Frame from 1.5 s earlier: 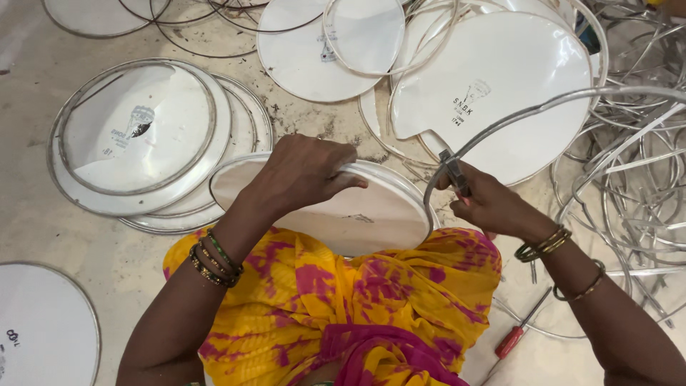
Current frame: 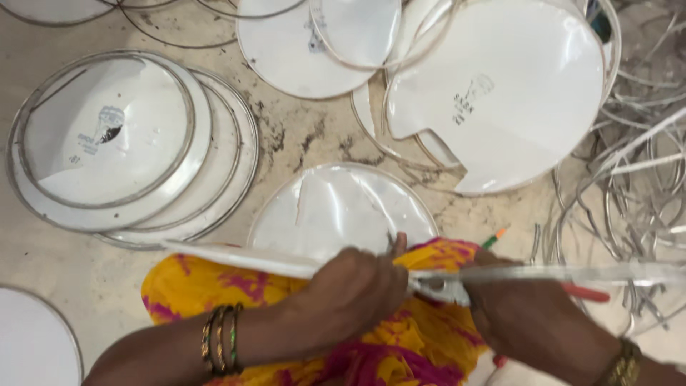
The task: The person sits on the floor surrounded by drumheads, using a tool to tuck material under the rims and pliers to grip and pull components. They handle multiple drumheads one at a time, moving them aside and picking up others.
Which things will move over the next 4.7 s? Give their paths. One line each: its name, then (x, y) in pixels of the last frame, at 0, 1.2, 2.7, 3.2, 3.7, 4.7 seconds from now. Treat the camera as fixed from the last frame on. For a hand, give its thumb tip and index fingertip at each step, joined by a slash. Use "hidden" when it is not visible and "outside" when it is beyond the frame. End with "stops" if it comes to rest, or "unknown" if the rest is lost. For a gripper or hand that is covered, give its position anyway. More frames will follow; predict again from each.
white round drumhead: (287, 265) (274, 229) (242, 229) (238, 239) (220, 250) (232, 248)
long bent metal rim strip: (568, 273) (547, 156) (556, 222) (545, 135) (519, 224) (565, 275)
red-handled pliers: (482, 289) (452, 221) (500, 255) (421, 215) (425, 256) (512, 285)
left hand: (389, 280)/(394, 258) (317, 235)/(276, 225) (274, 248)/(264, 242) (297, 241)/(263, 234) (323, 277)/(320, 269) (267, 279)/(237, 274)
right hand: (481, 305)/(480, 292) (433, 228)/(411, 211) (503, 261)/(492, 253) (410, 228)/(387, 209) (435, 274)/(420, 255) (505, 283)/(505, 269)

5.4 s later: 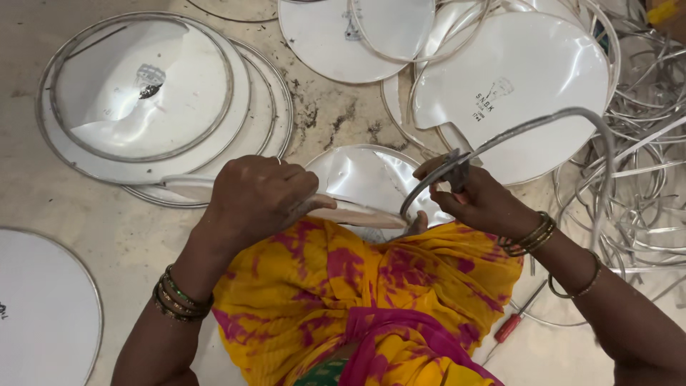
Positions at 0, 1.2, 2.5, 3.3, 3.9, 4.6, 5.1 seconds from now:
white round drumhead: (289, 204) (269, 215) (284, 183) (293, 195) (331, 182) (354, 175) (375, 153)
long bent metal rim strip: (573, 112) (559, 229) (563, 143) (581, 256) (569, 196) (591, 127) (585, 50)
red-handled pliers: (461, 184) (445, 268) (424, 197) (467, 255) (508, 215) (498, 169) (503, 120)
left hand: (330, 203)/(290, 197) (356, 262)/(336, 258) (336, 187)/(300, 177) (354, 244)/(347, 240) (323, 190)/(317, 185) (352, 166)/(321, 160) (390, 148)/(360, 150)
right hand: (438, 200)/(421, 178) (460, 272)/(460, 266) (424, 205)/(407, 190) (469, 265)/(473, 250) (498, 219)/(491, 202) (483, 184)/(500, 168) (481, 129)/(503, 129)

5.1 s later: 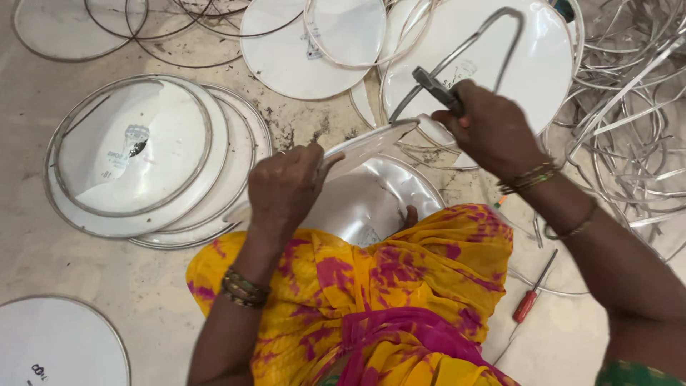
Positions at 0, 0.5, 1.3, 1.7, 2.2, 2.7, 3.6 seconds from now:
white round drumhead: (327, 166) (323, 162) (328, 159) (329, 154) (336, 154) (331, 155) (313, 140)
long bent metal rim strip: (512, 13) (400, 122) (399, 135) (397, 128) (409, 127) (411, 124) (391, 100)
red-handled pliers: (452, 102) (419, 156) (423, 140) (407, 152) (435, 117) (422, 136) (335, 194)
left hand: (341, 158)/(312, 166) (339, 156)/(316, 166) (345, 155)/(322, 166) (344, 153)/(321, 162) (346, 154)/(324, 164) (345, 153)/(322, 164) (314, 115)/(292, 134)
right hand: (432, 116)/(456, 110) (414, 124)/(403, 151) (407, 141)/(406, 138) (416, 129)/(399, 138) (437, 118)/(442, 102) (430, 129)/(432, 116) (338, 192)/(340, 184)

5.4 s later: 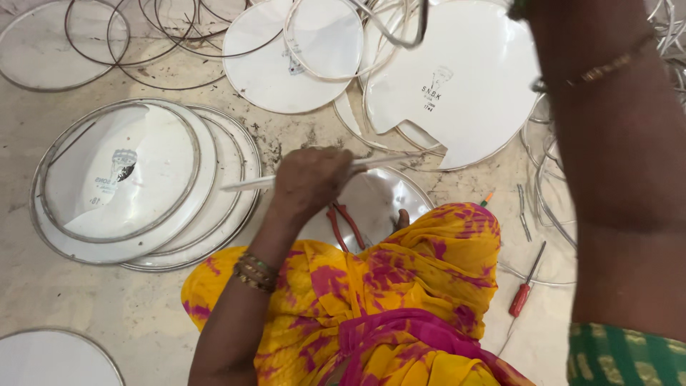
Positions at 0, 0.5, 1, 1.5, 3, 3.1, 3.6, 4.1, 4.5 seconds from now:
white round drumhead: (316, 172) (285, 148) (253, 139) (200, 142) (257, 135) (254, 134) (246, 143) (271, 176) (308, 174)
long bent metal rim strip: hidden hidden hidden (444, 184) (536, 141) hidden hidden hidden hidden
green and orange screwdriver: (487, 199) (487, 199) (487, 199) (487, 199) (487, 199) (487, 199) (469, 188) (457, 145) (325, 152)
left hand: (367, 170)/(340, 169) (258, 133)/(233, 152) (202, 133)/(197, 149) (120, 124)/(134, 116) (185, 130)/(192, 139) (181, 130)/(190, 132) (184, 141)/(186, 142) (266, 165)/(248, 155) (355, 186)/(327, 170)

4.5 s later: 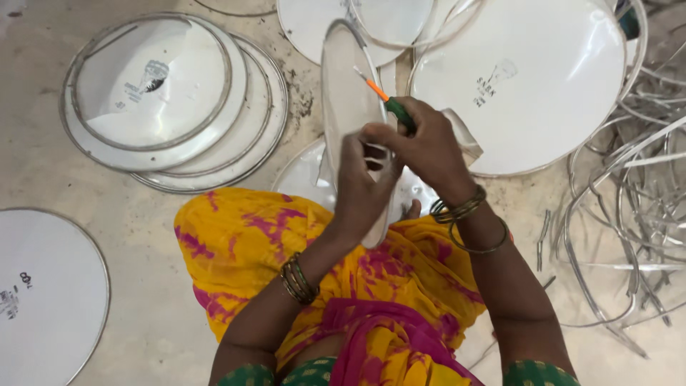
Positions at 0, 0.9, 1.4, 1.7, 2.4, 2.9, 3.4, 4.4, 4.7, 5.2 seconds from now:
white round drumhead: (356, 131) (383, 135) (406, 128) (406, 125) (398, 125) (401, 140) (408, 142) (421, 148) stops
green and orange screwdriver: (388, 102) (435, 117) (521, 68) (481, 83) (460, 77) (490, 82) (473, 88) (468, 104) (475, 88) (457, 112)
left hand: (401, 156)/(376, 132) (348, 100)/(344, 57) (370, 85)/(367, 83) (374, 83)/(369, 84) (377, 86)/(371, 85) (391, 99)/(382, 98) (390, 102)/(386, 104) (400, 114)/(394, 112) (398, 108)/(392, 108) (395, 118)/(390, 115)
right hand: (376, 125)/(391, 118) (437, 138)/(434, 126) (482, 119)/(488, 96) (458, 121)/(460, 96) (446, 116)/(446, 95) (468, 127)/(468, 107) (456, 126)/(450, 103) (457, 136)/(437, 132) (460, 122)/(444, 113) (441, 135)/(420, 134)

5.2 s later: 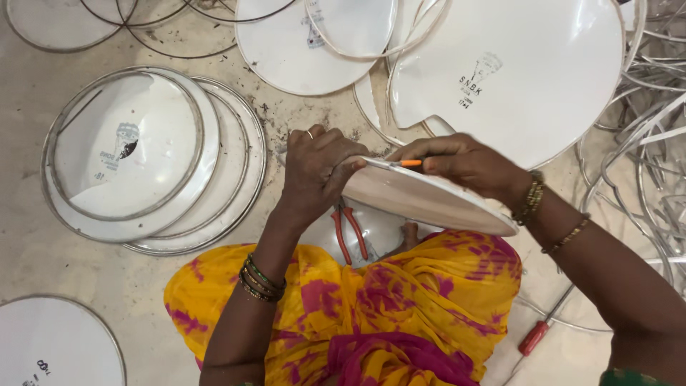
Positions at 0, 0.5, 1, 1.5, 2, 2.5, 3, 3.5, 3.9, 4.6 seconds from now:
white round drumhead: (402, 191) (400, 187) (396, 182) (397, 185) (393, 169) (407, 188) (397, 153) (390, 149) (411, 180) (427, 201)
green and orange screwdriver: (421, 163) (416, 141) (431, 154) (422, 147) (419, 121) (434, 139) (418, 101) (407, 105) (436, 132) (451, 163)
left hand: (365, 158)/(360, 154) (354, 148)/(350, 148) (350, 133)/(348, 137) (355, 137)/(351, 138) (360, 120)/(356, 121) (370, 140)/(368, 141) (364, 93)/(359, 99) (364, 83)/(354, 92) (382, 117)/(375, 118) (410, 175)/(394, 158)
right hand: (420, 164)/(400, 163) (417, 148)/(401, 141) (446, 165)/(431, 142) (443, 158)/(426, 144) (435, 127)/(423, 122) (431, 144)/(418, 135) (419, 110)/(419, 94) (407, 110)/(413, 95) (449, 141)/(440, 128) (452, 165)/(475, 179)

